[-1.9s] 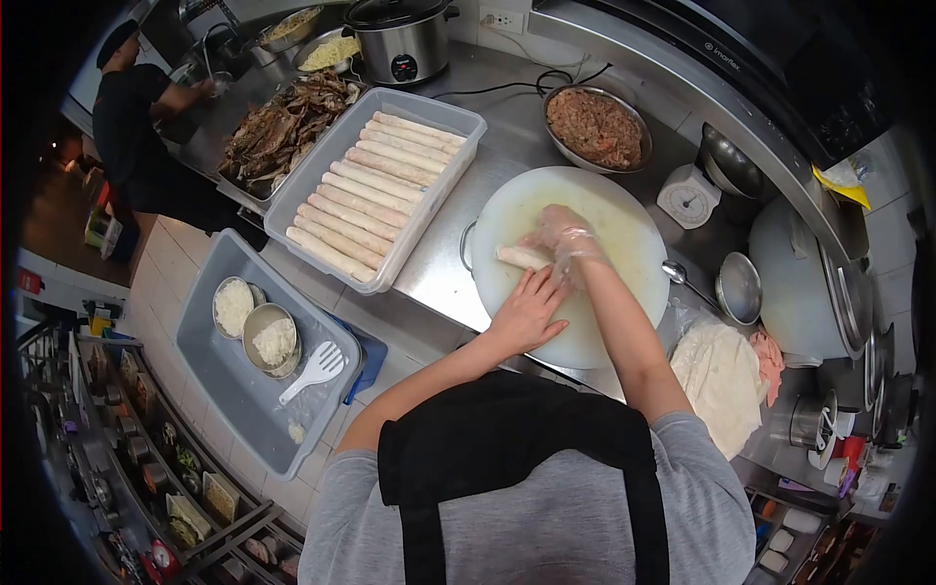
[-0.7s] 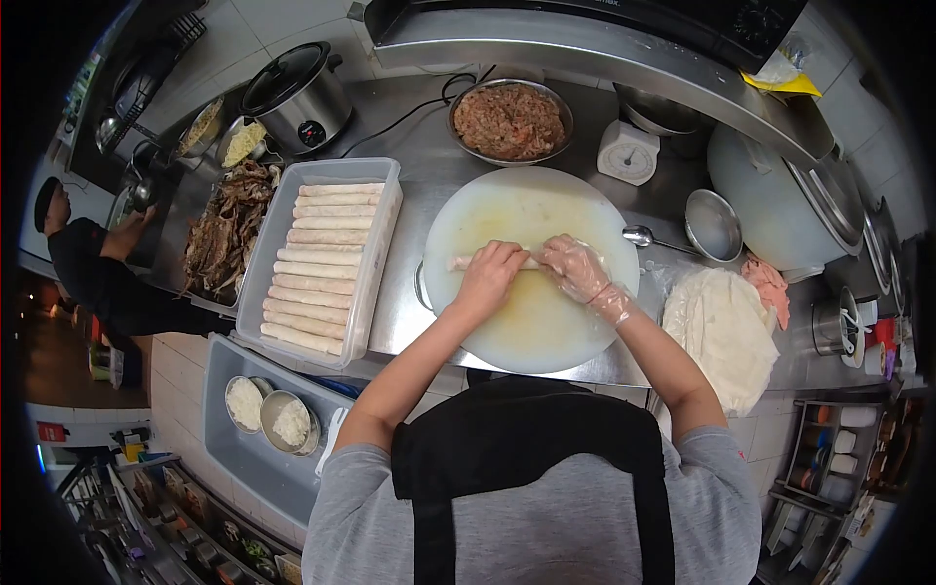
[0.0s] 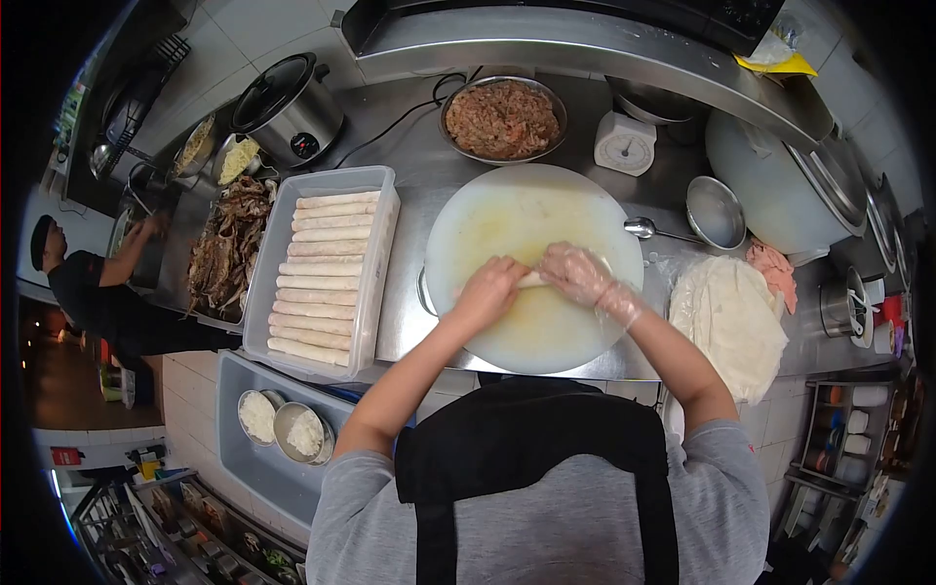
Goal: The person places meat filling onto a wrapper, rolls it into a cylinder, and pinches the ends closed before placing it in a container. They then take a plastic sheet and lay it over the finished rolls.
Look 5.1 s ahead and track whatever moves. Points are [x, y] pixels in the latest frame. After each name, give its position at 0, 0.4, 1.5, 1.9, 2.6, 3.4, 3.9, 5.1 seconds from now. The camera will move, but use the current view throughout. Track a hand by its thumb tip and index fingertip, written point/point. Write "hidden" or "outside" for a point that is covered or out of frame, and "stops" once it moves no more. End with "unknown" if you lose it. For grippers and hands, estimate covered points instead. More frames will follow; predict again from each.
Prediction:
wrapped spring roll: [532, 278] [525, 271] [570, 266] [565, 272] [561, 269] [549, 279] [549, 288] [538, 281]
left hand: [514, 294]/[525, 266] [553, 314]/[539, 262] [600, 231]/[603, 218] [617, 224]/[610, 236] [565, 213]/[584, 128] [606, 252]/[601, 254] [608, 251]/[604, 255] [584, 255]/[577, 251]
right hand: [545, 273]/[541, 268] [593, 248]/[588, 235] [571, 266]/[568, 221] [609, 253]/[596, 217] [568, 268]/[540, 265] [600, 277]/[590, 243] [612, 291]/[594, 236] [564, 243]/[543, 219]

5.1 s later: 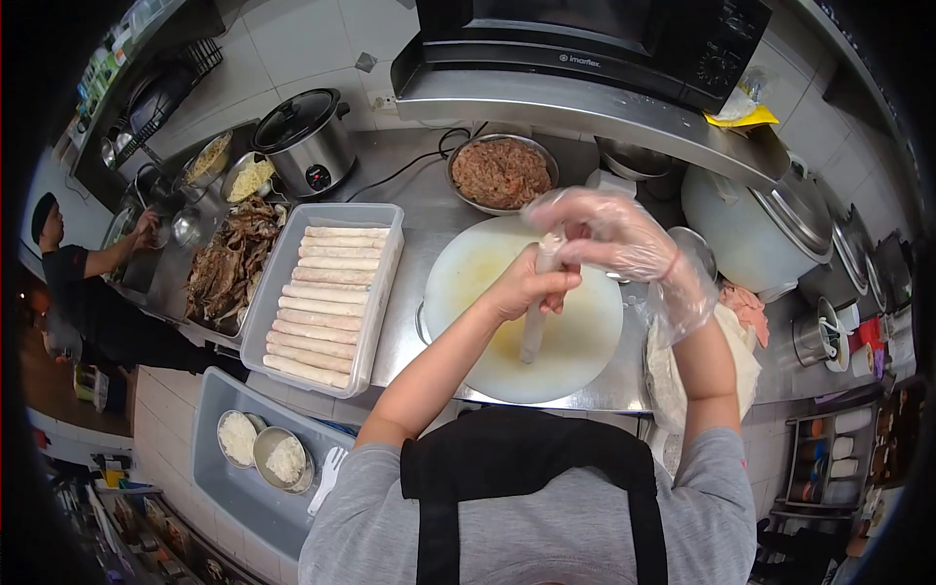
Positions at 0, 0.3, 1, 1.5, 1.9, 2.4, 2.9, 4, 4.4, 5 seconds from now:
wrapped spring roll: [538, 300] [537, 252] [543, 254] [537, 273] [550, 306] [548, 273] [526, 293] [506, 301] [479, 282] [347, 269]
left hand: [576, 279]/[570, 279] [573, 243]/[571, 244] [573, 253]/[566, 259] [571, 247]/[570, 228] [584, 256]/[565, 268] [579, 269]/[570, 266] [574, 267]/[563, 272] [562, 271]/[541, 281] [294, 271]/[306, 238] [232, 427]/[230, 409]
right hand: [562, 265]/[546, 246] [568, 297]/[563, 264] [556, 274]/[555, 236] [566, 265]/[566, 235] [565, 284]/[542, 294] [557, 283]/[562, 254] [567, 292]/[552, 255] [528, 292]/[518, 248] [466, 266]/[450, 259] [327, 279]/[319, 267]

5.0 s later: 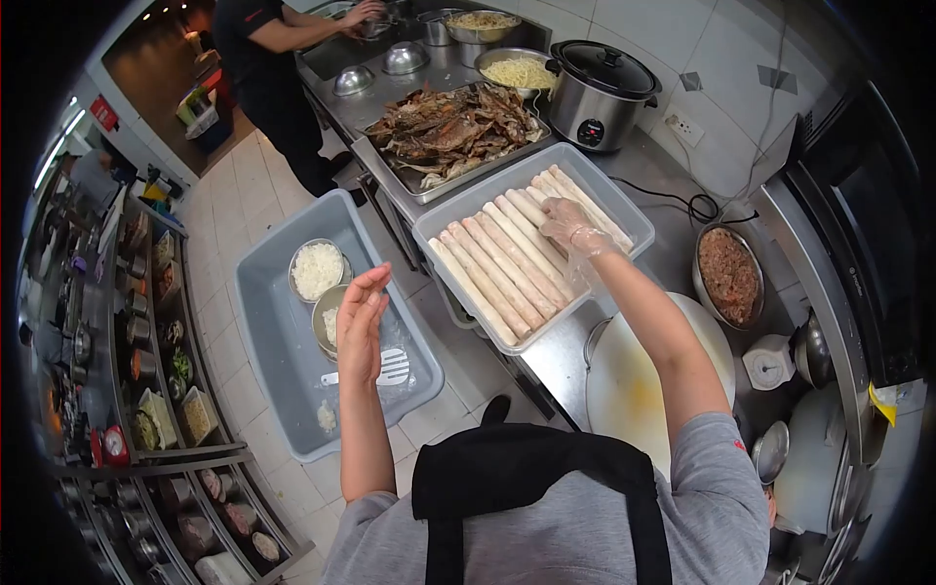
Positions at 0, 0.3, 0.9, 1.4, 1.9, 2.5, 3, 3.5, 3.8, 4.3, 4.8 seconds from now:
clear plastic container of rolls: [532, 246] [528, 247] [549, 272] [563, 266] stops
left hand: [375, 292]/[380, 268] [424, 218]/[429, 202] [513, 206]/[522, 193] [557, 213]/[560, 213] [549, 210]/[553, 210] [498, 310]/[502, 307] [505, 306]/[510, 302] [505, 294]/[514, 290] [508, 283]/[519, 276] [518, 261]/[528, 254] [519, 252]/[531, 247]
right hand: [545, 226]/[543, 207] [605, 221]/[605, 215] [608, 222]/[608, 219] [599, 233]/[599, 234] [593, 234]/[593, 235] [550, 340]/[555, 338] [552, 333]/[554, 327] [554, 320]/[560, 317] [562, 307]/[567, 302] [577, 282]/[580, 279] [583, 280]/[587, 281]

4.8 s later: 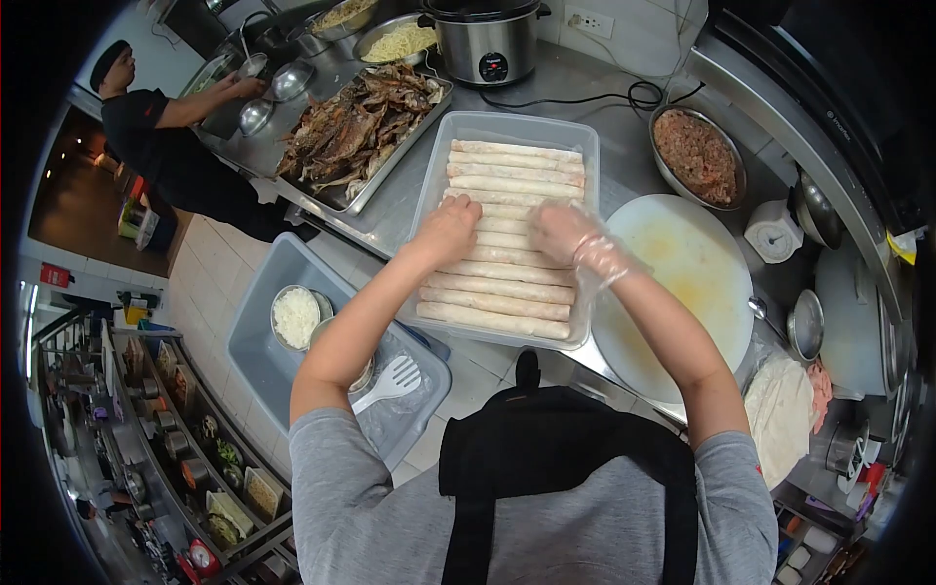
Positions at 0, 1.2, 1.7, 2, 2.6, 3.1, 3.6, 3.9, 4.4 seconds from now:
clear plastic sheet: hidden hidden hidden hidden [893, 182] hidden hidden hidden [857, 219]
left hand: [464, 222]/[473, 211] [497, 154]/[492, 99] unknown
right hand: [541, 221]/[546, 220] [738, 361]/[748, 345] [783, 471]/[794, 461] [784, 490]/[790, 481] [838, 455]/[845, 445] [904, 333]/[912, 325] [906, 269]/[915, 255] unknown

